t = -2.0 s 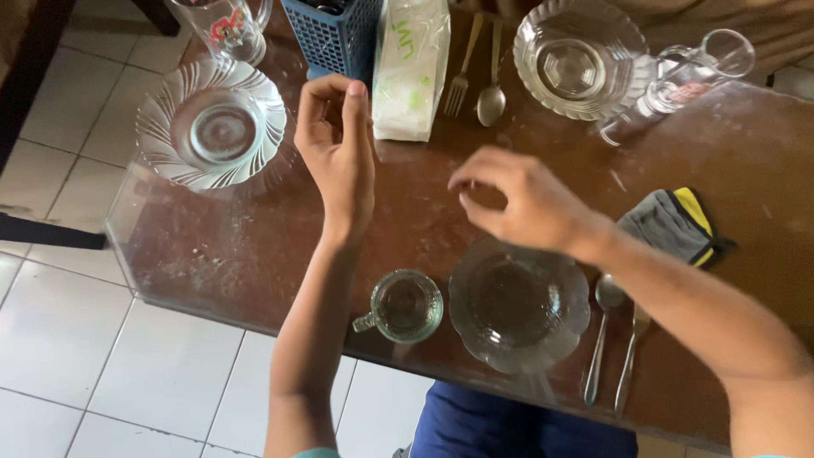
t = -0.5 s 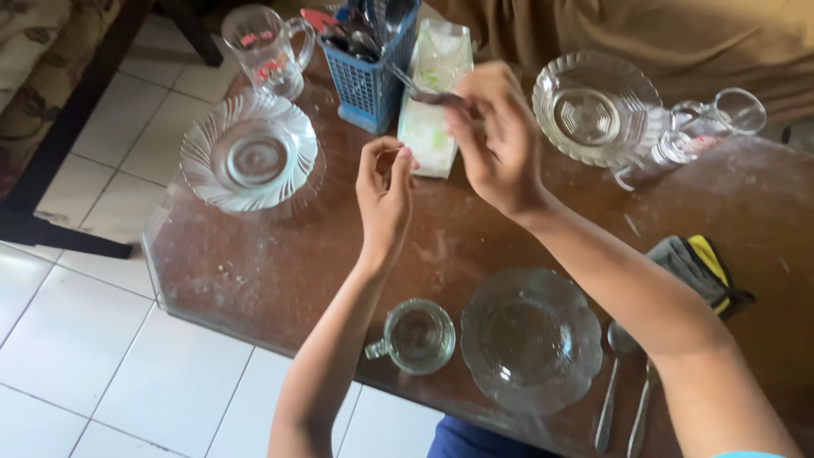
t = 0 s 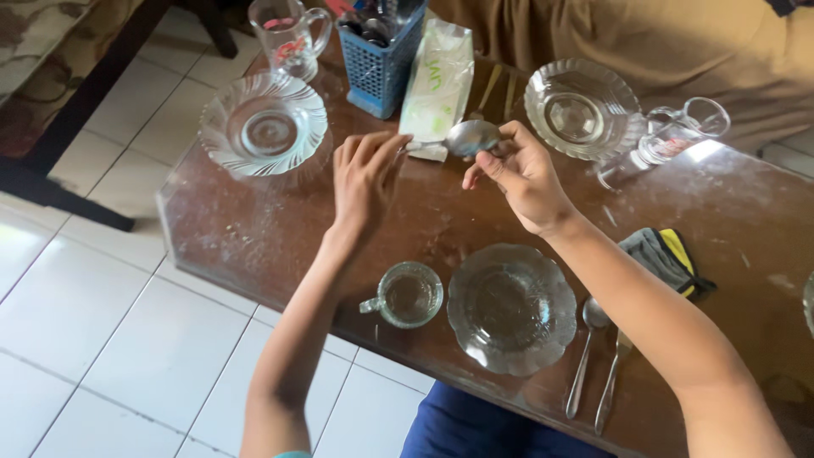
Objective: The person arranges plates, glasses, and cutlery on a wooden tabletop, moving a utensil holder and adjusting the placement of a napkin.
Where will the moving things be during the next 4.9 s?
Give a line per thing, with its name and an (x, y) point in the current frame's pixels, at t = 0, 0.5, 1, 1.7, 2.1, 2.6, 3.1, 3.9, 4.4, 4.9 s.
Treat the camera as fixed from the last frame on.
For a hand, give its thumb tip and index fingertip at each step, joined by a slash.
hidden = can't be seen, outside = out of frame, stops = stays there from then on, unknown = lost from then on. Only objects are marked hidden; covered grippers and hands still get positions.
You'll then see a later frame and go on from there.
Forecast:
metal spoon with perforated handle: (430, 144) (285, 209) (239, 210) (235, 201) (229, 202) (235, 198) stops
left hand: (400, 152)/(401, 135) (258, 224)/(269, 198) (243, 225)/(234, 200) (242, 229)/(232, 195) (242, 219)/(231, 200) (238, 214)/(219, 194) (347, 158)/(326, 143) (368, 117)/(358, 98) (368, 118)/(360, 102) (376, 118)/(378, 112)
right hand: (485, 155)/(488, 141) (335, 216)/(336, 216) (281, 225)/(285, 230) (267, 250)/(272, 214) (277, 237)/(267, 207) (314, 239)/(303, 211) (416, 173)/(407, 156) (380, 41)/(381, 20) (355, 44)/(360, 23) (349, 51)/outside

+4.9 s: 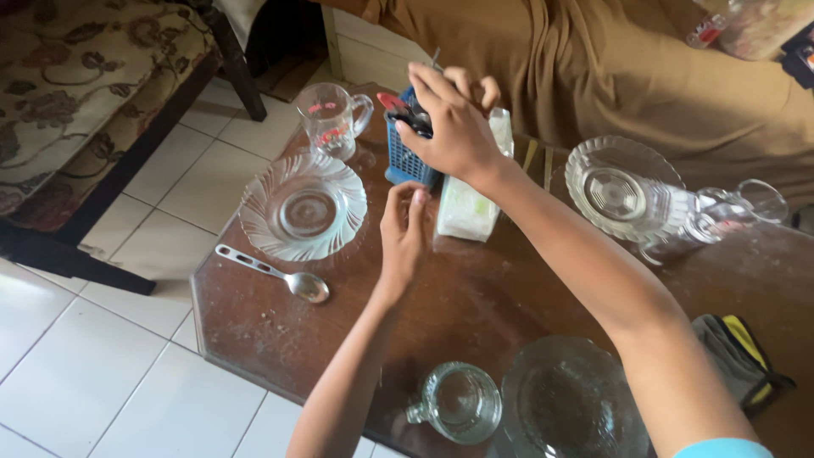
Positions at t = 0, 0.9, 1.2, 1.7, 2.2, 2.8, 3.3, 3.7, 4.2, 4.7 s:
metal fork: hidden (361, 270) (251, 289) (254, 281) (270, 283) (261, 277) (256, 273) stops
left hand: (420, 194)/(421, 187) (362, 289)/(385, 282) (254, 304)/(263, 295) (241, 290)/(243, 306) (256, 292)/(254, 312) (254, 295)/(252, 316) (252, 293)/(245, 310) (266, 289)/(264, 293) (413, 190)/(405, 181) (442, 198)/(429, 174)
right hand: (397, 131)/(413, 83) (435, 373)/(414, 343) (366, 375)/(348, 345) (343, 374)/(325, 349) (323, 365)/(289, 337) (316, 360)/(287, 326) (345, 354)/(321, 327) (432, 293)/(417, 271) (450, 250)/(440, 233) (441, 206)/(448, 187)

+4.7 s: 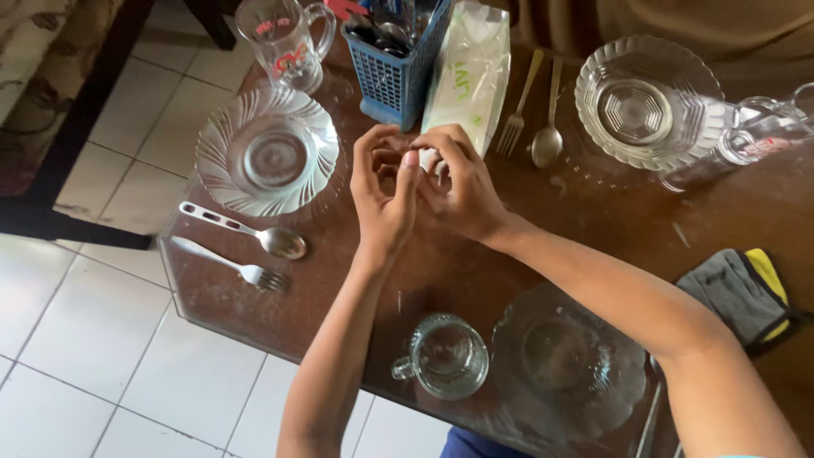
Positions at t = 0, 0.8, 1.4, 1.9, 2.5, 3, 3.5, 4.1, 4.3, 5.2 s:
plain metal spoon: hidden hidden (487, 154) (675, 188) (749, 185) outside outside outside outside outside
left hand: (413, 157)/(394, 130) (411, 171)/(384, 132) (390, 172)/(386, 166) (640, 264)/(665, 247) (811, 284)/(794, 288) outside outside outside outside outside
right hand: (413, 165)/(418, 142) (380, 47)/(384, 35) (571, 177)/(574, 165) (754, 294)/(781, 284) outside outside outside outside outside outside

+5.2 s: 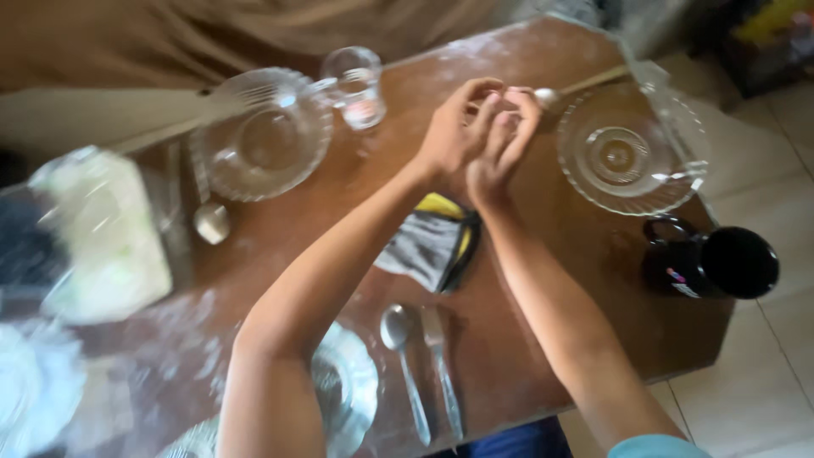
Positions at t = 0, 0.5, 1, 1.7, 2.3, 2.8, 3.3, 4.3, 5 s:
metal fork: hidden hidden hidden hidden outside outside (311, 311) (474, 142) (538, 79)
left hand: (497, 104)/(498, 88) (346, 246)/(335, 208) outside outside outside (19, 357)/(21, 355) (186, 326)/(157, 301) (452, 178)/(445, 166) (489, 110)/(491, 90)
right hand: (508, 121)/(515, 97) (424, 177)/(421, 171) (186, 335)/(171, 323) outside outside (48, 335)/outside (354, 276)/(334, 271) (522, 156)/(519, 160) (482, 143)/(479, 142)

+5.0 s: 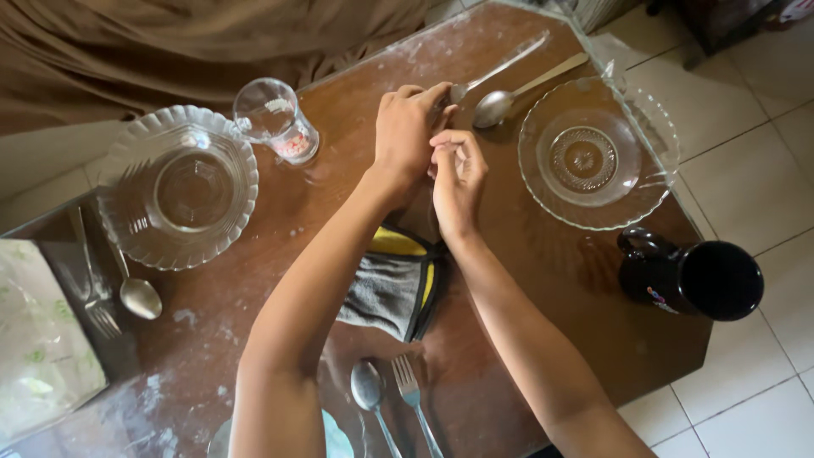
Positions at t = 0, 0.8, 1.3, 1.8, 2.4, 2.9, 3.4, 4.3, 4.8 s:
metal fork: (491, 73) (521, 62) (534, 73) stops
left hand: (443, 106)/(443, 84) (492, 81)/(484, 71) (482, 90)/(474, 52) (357, 220)/(383, 209) outside outside outside outside outside
right hand: (438, 146)/(434, 146) (460, 142)/(455, 142) (466, 136)/(462, 136) (448, 160)/(446, 158) (409, 224)/(405, 225) outside/(278, 456) outside outside outside

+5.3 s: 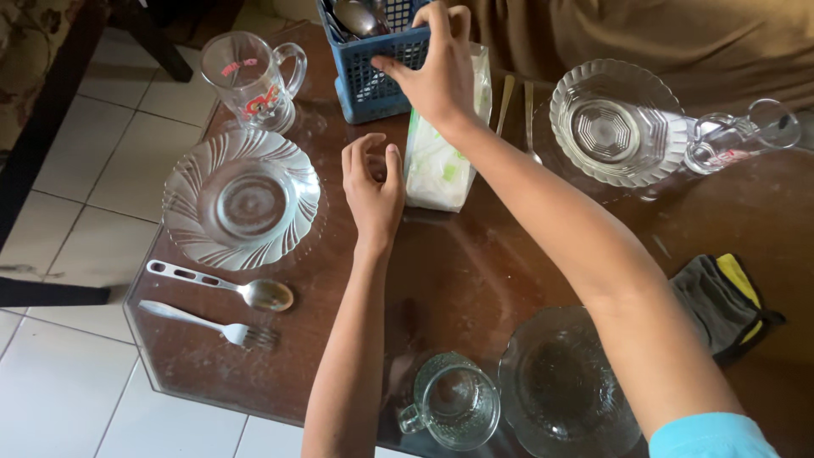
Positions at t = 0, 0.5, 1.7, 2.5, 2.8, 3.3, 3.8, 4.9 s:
blue plastic utensil holder: (382, 59) (357, 49) (346, 46) (346, 46) (346, 46) (346, 46) (346, 46) hidden
white and green tissue pack: (444, 140) (444, 140) (435, 123) (426, 102) (422, 99) (418, 96) (422, 96) hidden
gray and yellow cloth: (721, 307) (721, 307) (721, 307) (721, 307) (721, 307) (721, 307) (721, 307) (747, 296)
left hand: (393, 148)/(382, 137) (399, 146)/(391, 138) (432, 191)/(403, 135) (422, 176)/(393, 135) (418, 171)/(385, 131) (420, 170)/(385, 128) (380, 155)/(359, 126) outside
right hand: (377, 60)/(421, 27) (363, 46)/(378, 20) (451, 143)/(437, 97) (448, 132)/(445, 87) (443, 163)/(436, 113) (448, 162)/(433, 109) (523, 230)/(510, 189) (743, 324)/(756, 305)

